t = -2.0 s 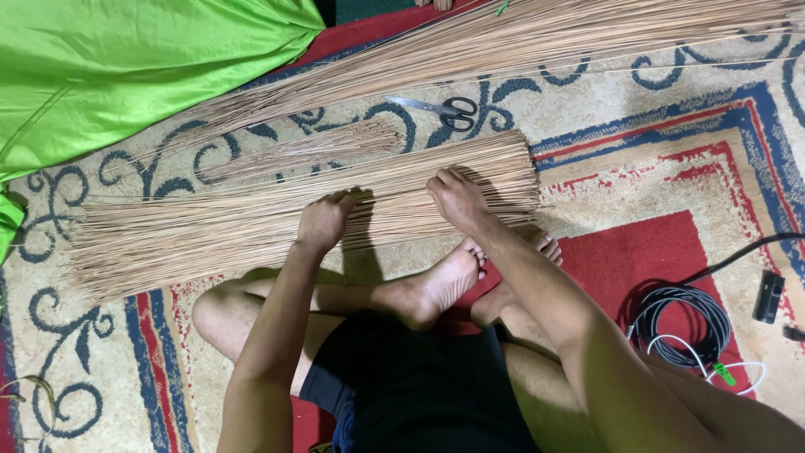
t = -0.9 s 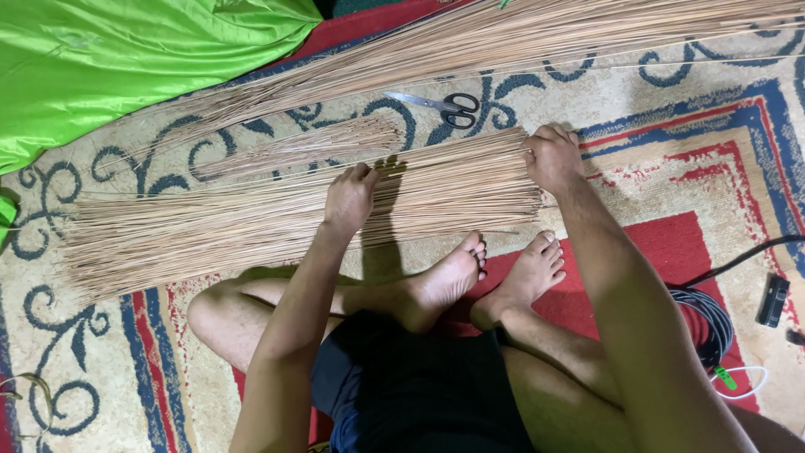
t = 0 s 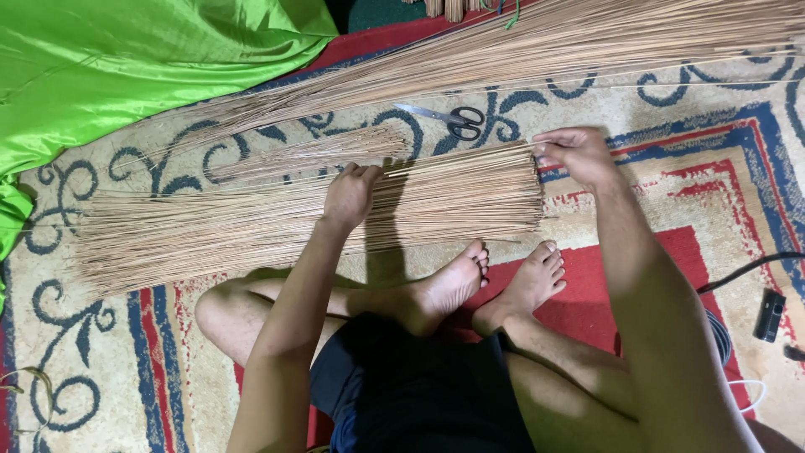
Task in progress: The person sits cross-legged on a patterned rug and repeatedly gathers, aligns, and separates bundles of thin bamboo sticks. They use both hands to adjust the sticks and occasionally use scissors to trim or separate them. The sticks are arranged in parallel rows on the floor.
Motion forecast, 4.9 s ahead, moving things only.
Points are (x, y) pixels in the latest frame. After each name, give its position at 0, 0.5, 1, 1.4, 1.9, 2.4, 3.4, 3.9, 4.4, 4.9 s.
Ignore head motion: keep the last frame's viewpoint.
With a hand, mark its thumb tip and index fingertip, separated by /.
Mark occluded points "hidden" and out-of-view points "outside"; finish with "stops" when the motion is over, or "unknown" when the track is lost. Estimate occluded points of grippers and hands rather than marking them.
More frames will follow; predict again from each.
few long thin bamboo sticks: (346, 175) (342, 171) (340, 180) (337, 174) (324, 182) (319, 178) (314, 189) (288, 197) (278, 198) (278, 194)
left hand: (371, 182)/(380, 178) (372, 173)/(380, 167) (382, 178)/(383, 183) (387, 170)/(389, 178) (395, 174)/(394, 182) (393, 172)/(393, 176) (378, 182)/(379, 187) (373, 190)/(376, 189) stops
right hand: (542, 150)/(540, 139) (547, 128)/(549, 118) (566, 128)/(571, 121) (575, 130)/(576, 124) (576, 133)/(580, 127) (576, 132)/(579, 128) (544, 160)/(547, 154) (529, 171)/(534, 163) stops

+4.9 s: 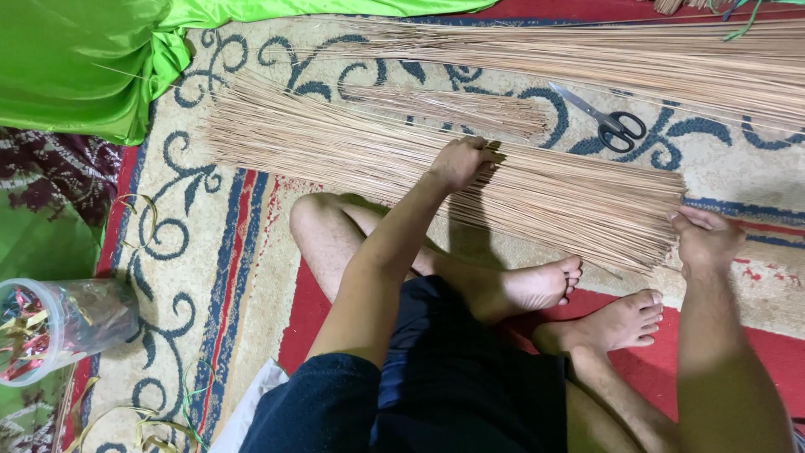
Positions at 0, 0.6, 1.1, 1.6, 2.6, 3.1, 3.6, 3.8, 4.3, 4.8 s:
few long thin bamboo sticks: (402, 136) (440, 129) (444, 125) (448, 123) (466, 116) (454, 140) (449, 147) (442, 135) (444, 124) (427, 141)
left hand: (491, 167)/(499, 163) (505, 150)/(502, 149) (507, 136)/(508, 135) (516, 137)/(516, 136) (539, 153)/(554, 142) (535, 154)/(533, 160) (524, 168)/(522, 175) (527, 154)/(518, 159) (506, 141)/(510, 146) (485, 164)/(489, 168)
right hand: (671, 217)/(680, 208) (668, 216)/(683, 207) (674, 195)/(669, 188) (683, 195)/(676, 188) (741, 206)/(771, 193) (734, 207)/(739, 203) (729, 205)/(722, 209) (717, 207)/(734, 202) (680, 205)/(689, 206) (575, 242)/(580, 245)

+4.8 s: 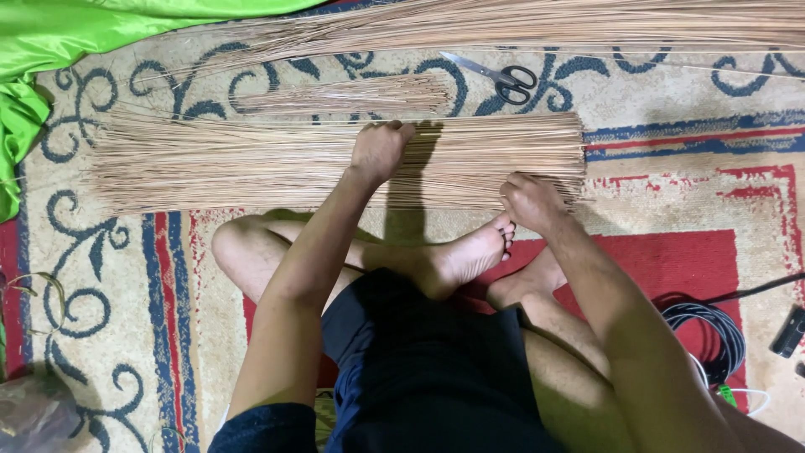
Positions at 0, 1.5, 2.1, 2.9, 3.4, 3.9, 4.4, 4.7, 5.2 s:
few long thin bamboo sticks: (333, 133) (285, 112) (327, 138) (354, 155) (360, 158) (365, 158) (361, 144) (365, 143) (373, 129)
left hand: (398, 143)/(404, 146) (439, 147)/(440, 144) (444, 143)/(457, 128) (426, 137)/(428, 139) (433, 142)/(432, 148) (435, 146)/(433, 154) (434, 142)/(430, 152) (435, 143)/(441, 150) (440, 143)/(443, 144)
right hand: (502, 197)/(508, 198) (547, 161)/(547, 155) (549, 156)/(551, 148) (615, 129)/(624, 117) (619, 119)/(645, 106) (621, 118)/(642, 108) (625, 123)/(636, 121) (627, 130)/(638, 129) (504, 119)/(498, 116)

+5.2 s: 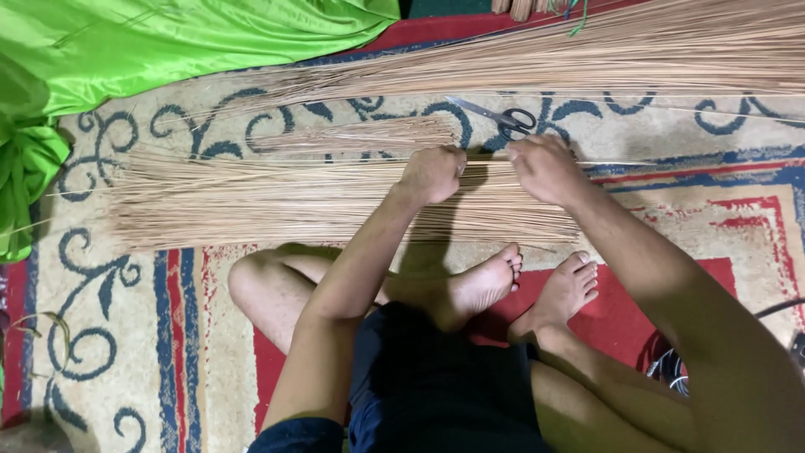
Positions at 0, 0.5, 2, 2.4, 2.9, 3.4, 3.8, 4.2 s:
few long thin bamboo sticks: (390, 166) (395, 155) (448, 159) (455, 151) (450, 157) (456, 163) (472, 173) (464, 160)
left hand: (454, 178)/(456, 179) (458, 165)/(463, 162) (415, 173)/(426, 169) (394, 173)/(404, 171) (393, 174)/(403, 171) (421, 176)/(428, 174) (423, 184)/(429, 179) (411, 173)/(396, 161)
right hand: (514, 156)/(507, 152) (485, 155)/(481, 158) (460, 166)/(460, 167) (492, 162)/(490, 161) (483, 168)/(483, 169) (472, 171)/(469, 173) (452, 180)/(452, 188) (441, 159)/(440, 169)

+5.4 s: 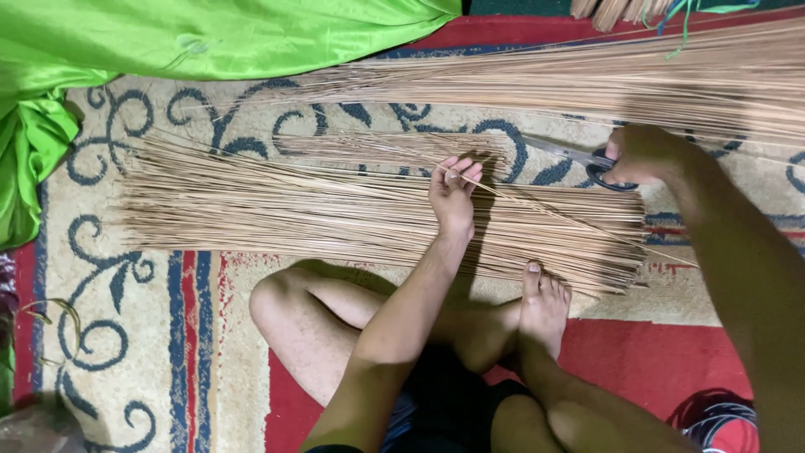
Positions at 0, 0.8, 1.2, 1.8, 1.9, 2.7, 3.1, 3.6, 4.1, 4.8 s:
black-handled scissors: (584, 157) (501, 155) (501, 153) (496, 153) (496, 153) (491, 157) (483, 161) (514, 135) (576, 141) (560, 129)
few long thin bamboo sticks: (501, 195) (506, 196) (510, 197) (511, 197) (511, 198) (512, 199) (519, 204) (585, 235) (608, 243) (628, 254)
left hand: (452, 170)/(457, 159) (469, 173)/(482, 167) (475, 170)/(484, 164) (477, 171)/(483, 159) (476, 171)/(483, 158) (474, 174)/(484, 168) (478, 175)/(487, 171) (458, 177)/(462, 165) (459, 180)/(463, 166) (419, 178)/(419, 163)
right hand: (610, 183)/(611, 164) (511, 179)/(527, 144) (511, 173)/(534, 151) (512, 174)/(536, 150) (510, 175)/(537, 151) (510, 162)/(540, 150) (504, 165)/(530, 156) (539, 161)/(546, 153) (605, 163)/(605, 148) (528, 213)/(517, 218)

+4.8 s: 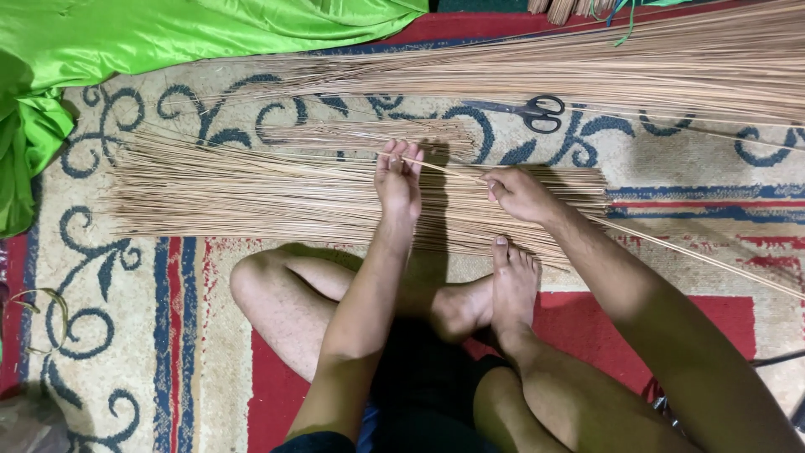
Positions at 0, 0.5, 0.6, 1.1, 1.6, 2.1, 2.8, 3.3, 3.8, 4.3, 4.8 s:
few long thin bamboo sticks: (585, 216) (591, 213) (602, 216) (601, 199) (543, 194) (468, 185) (384, 189) (382, 196) (386, 194) hidden hidden
left hand: (391, 157)/(391, 143) (381, 160)/(349, 141) (439, 173)/(450, 158) (396, 180)/(397, 178) (445, 193)/(449, 191) (430, 193)/(430, 192) (435, 196)/(436, 194) (432, 200)/(436, 198) (442, 200)/(442, 199) (439, 199)/(439, 193) (472, 208)/(469, 175)
right hand: (492, 183)/(483, 189) (481, 191)/(477, 195) (472, 194)/(468, 198) (520, 197)/(514, 196) (483, 200)/(481, 200) (506, 193)/(509, 195) (506, 199)/(508, 198) (527, 196)/(526, 194) (531, 200)/(533, 198) (532, 200)/(536, 192) (618, 158)/(613, 174)

